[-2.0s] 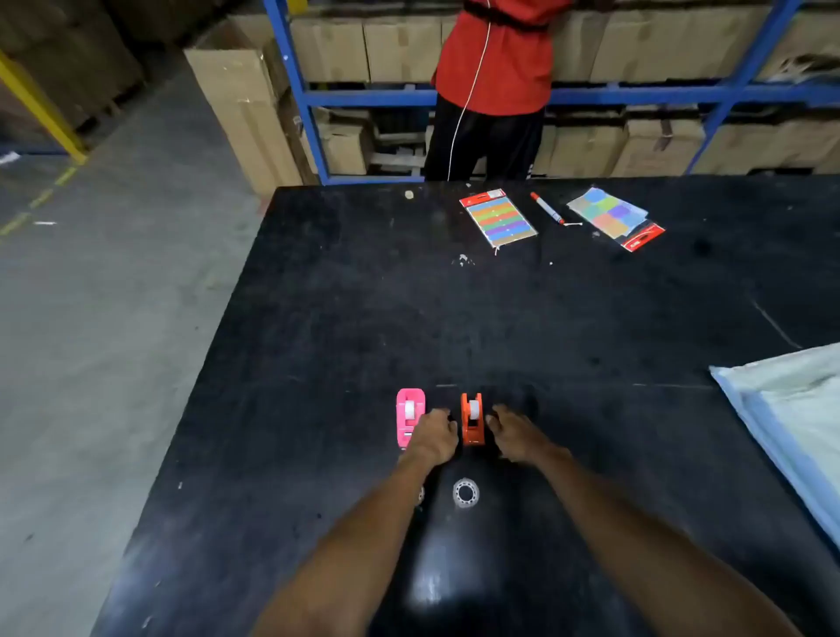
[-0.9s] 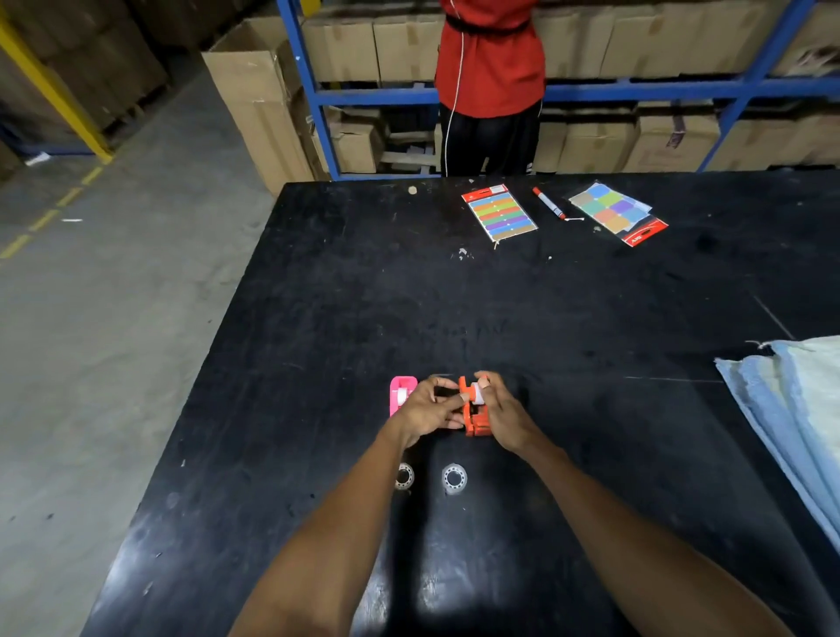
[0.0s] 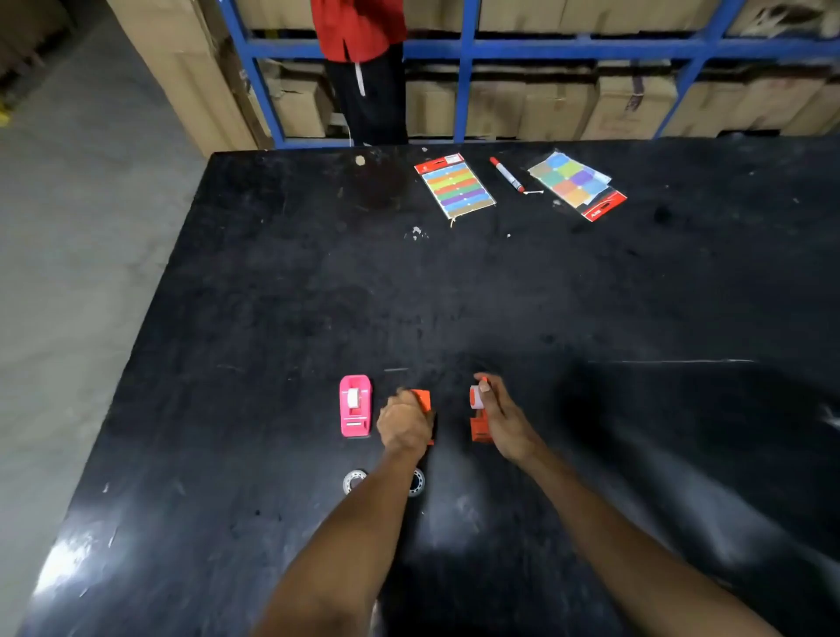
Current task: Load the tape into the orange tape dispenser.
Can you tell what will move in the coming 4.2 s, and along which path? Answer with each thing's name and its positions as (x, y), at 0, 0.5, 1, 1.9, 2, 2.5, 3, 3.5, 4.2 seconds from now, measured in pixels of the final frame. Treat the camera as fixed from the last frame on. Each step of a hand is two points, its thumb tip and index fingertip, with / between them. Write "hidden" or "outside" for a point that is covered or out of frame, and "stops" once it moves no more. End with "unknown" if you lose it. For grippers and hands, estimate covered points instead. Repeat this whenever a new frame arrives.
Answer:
orange tape dispenser body: (480, 414) (476, 422) (494, 421) (473, 465) (461, 473) (446, 471) (443, 458) (471, 427) (472, 418)
orange dispenser side cover: (424, 411) (413, 448) (413, 448) (413, 448) (413, 448) (413, 448) (415, 434) (417, 424) (433, 416)
small whitish tape roll: (476, 397) (471, 400) (451, 418) (470, 490) stops
clear tape roll: (415, 482) (415, 482) (415, 482) (412, 482) (413, 482) (425, 453) (431, 432) (466, 407) (465, 398)
left hand: (433, 408)/(398, 394) (459, 396)/(458, 385) (455, 437)/(445, 415) (422, 499)/(400, 467) (418, 498)/(405, 478) (433, 476)/(427, 454) (443, 460)/(426, 443) (416, 422)/(408, 405) (429, 432)/(425, 387)
right hand: (482, 382)/(472, 378) (483, 386)/(467, 382) (508, 392)/(492, 378) (474, 439)/(463, 425) (460, 452)/(450, 432) (442, 445)/(430, 425) (448, 430)/(422, 410) (474, 399)/(462, 384) (476, 389)/(462, 380)

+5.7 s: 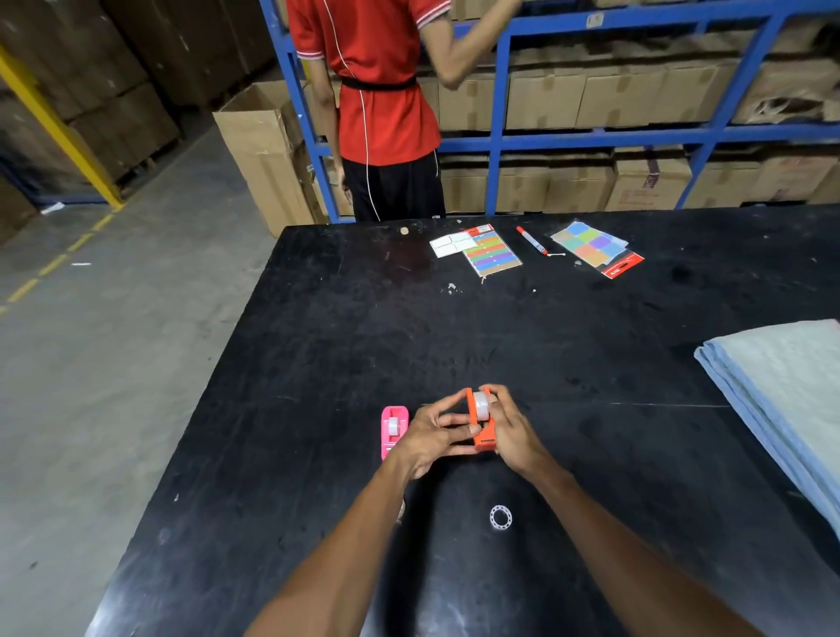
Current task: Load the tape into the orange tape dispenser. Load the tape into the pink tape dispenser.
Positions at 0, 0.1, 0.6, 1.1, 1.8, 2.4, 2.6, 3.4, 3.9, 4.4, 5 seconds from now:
orange tape dispenser body: (486, 426) (483, 425) (475, 442) (469, 445) (463, 436) (462, 435) stops
orange dispenser side cover: (472, 418) (470, 418) (462, 435) (459, 438) (454, 430) (452, 429) stops
clear tape roll: (482, 406) (479, 404) (471, 424) (466, 430) (461, 422) stops
left hand: (482, 433)/(472, 396) (480, 432)/(470, 394) (467, 452)/(462, 410) (463, 454)/(456, 418) (453, 445)/(451, 413) (454, 441)/(451, 413) (457, 443)/(451, 414) (455, 447)/(454, 413) (442, 451)/(441, 409) (382, 441)/(385, 433) (388, 458)/(381, 393)
right hand: (493, 400)/(478, 394) (492, 399)/(476, 394) (480, 418)/(468, 414) (476, 424)/(470, 412) (472, 419)/(465, 407) (468, 431)/(463, 416) (471, 429)/(471, 428) (466, 461)/(464, 458) (468, 473)/(468, 466) (426, 470)/(428, 473) (398, 433)/(398, 416)

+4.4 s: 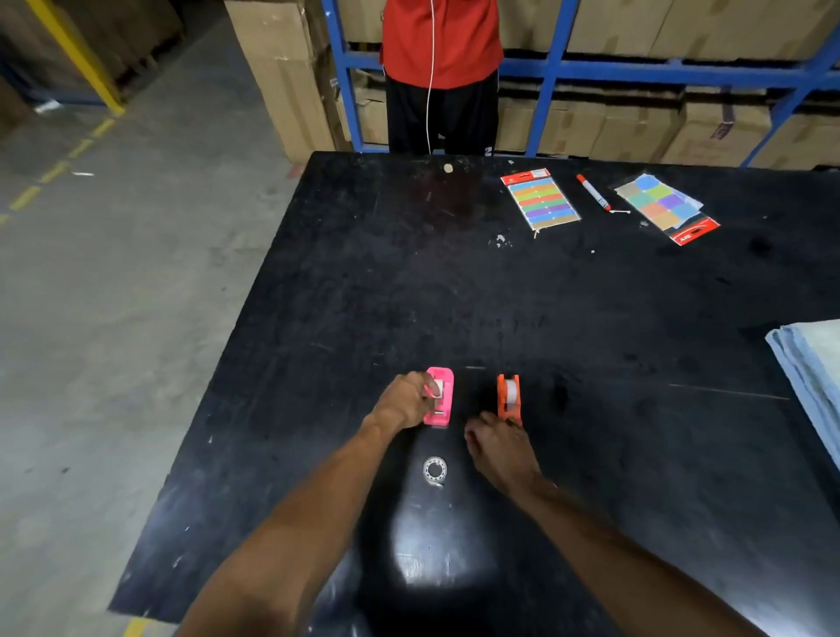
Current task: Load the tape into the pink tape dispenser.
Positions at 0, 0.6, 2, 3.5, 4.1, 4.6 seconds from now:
small whitish tape roll: (437, 389) (439, 386) (440, 395) (435, 411) (451, 424) (467, 470)
small tape spindle hub: hidden hidden (428, 391) (396, 445) hidden hidden
left hand: (429, 405)/(432, 397) (435, 424)/(426, 354) (433, 402)/(439, 398) (399, 448)/(394, 453) (395, 465)/(385, 449) (392, 470)/(386, 466)
right hand: (475, 440)/(477, 443) (444, 397)/(444, 379) (445, 410)/(438, 393) (438, 426)/(434, 408) (451, 438)/(450, 420) (468, 481)/(465, 462)

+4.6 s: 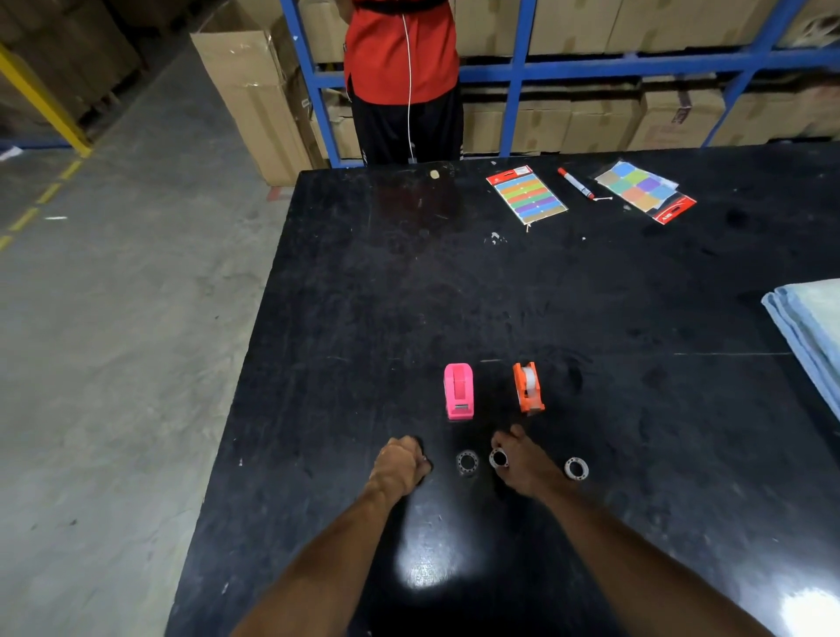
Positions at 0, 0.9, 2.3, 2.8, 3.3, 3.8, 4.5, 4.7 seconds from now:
clear tape roll: (467, 462) (461, 434) (457, 374) (461, 380) stops
left hand: (427, 468)/(420, 465) (447, 429)/(454, 434) (441, 397)/(436, 368) (441, 401)/(448, 371) (447, 398)/(450, 369) (449, 402)/(454, 365) (448, 390)/(454, 366) (446, 403)/(454, 367)
right hand: (502, 469)/(495, 451) (460, 452)/(462, 427) (455, 382)/(456, 364) (459, 383)/(458, 375) (459, 376)/(460, 368) (465, 382)/(461, 381) (465, 409)/(463, 407) (463, 410)/(467, 418)

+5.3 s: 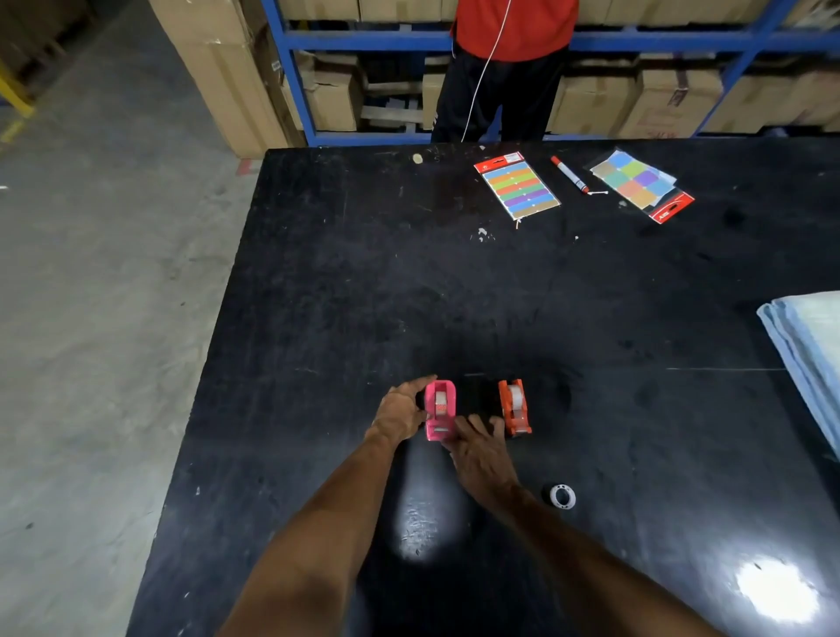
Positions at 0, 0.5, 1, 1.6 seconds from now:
small whitish tape roll: (562, 496) (562, 501) (563, 505) (481, 445)
small whitish tape roll: (481, 487) (481, 487) (446, 462) (403, 430)
left hand: (423, 421)/(432, 382) (467, 439)/(476, 423) (483, 505)/(505, 475) (398, 443)/(402, 418)
right hand: (459, 458)/(443, 438) (521, 471)/(526, 459) (562, 534)/(559, 483) (479, 453)/(477, 434)

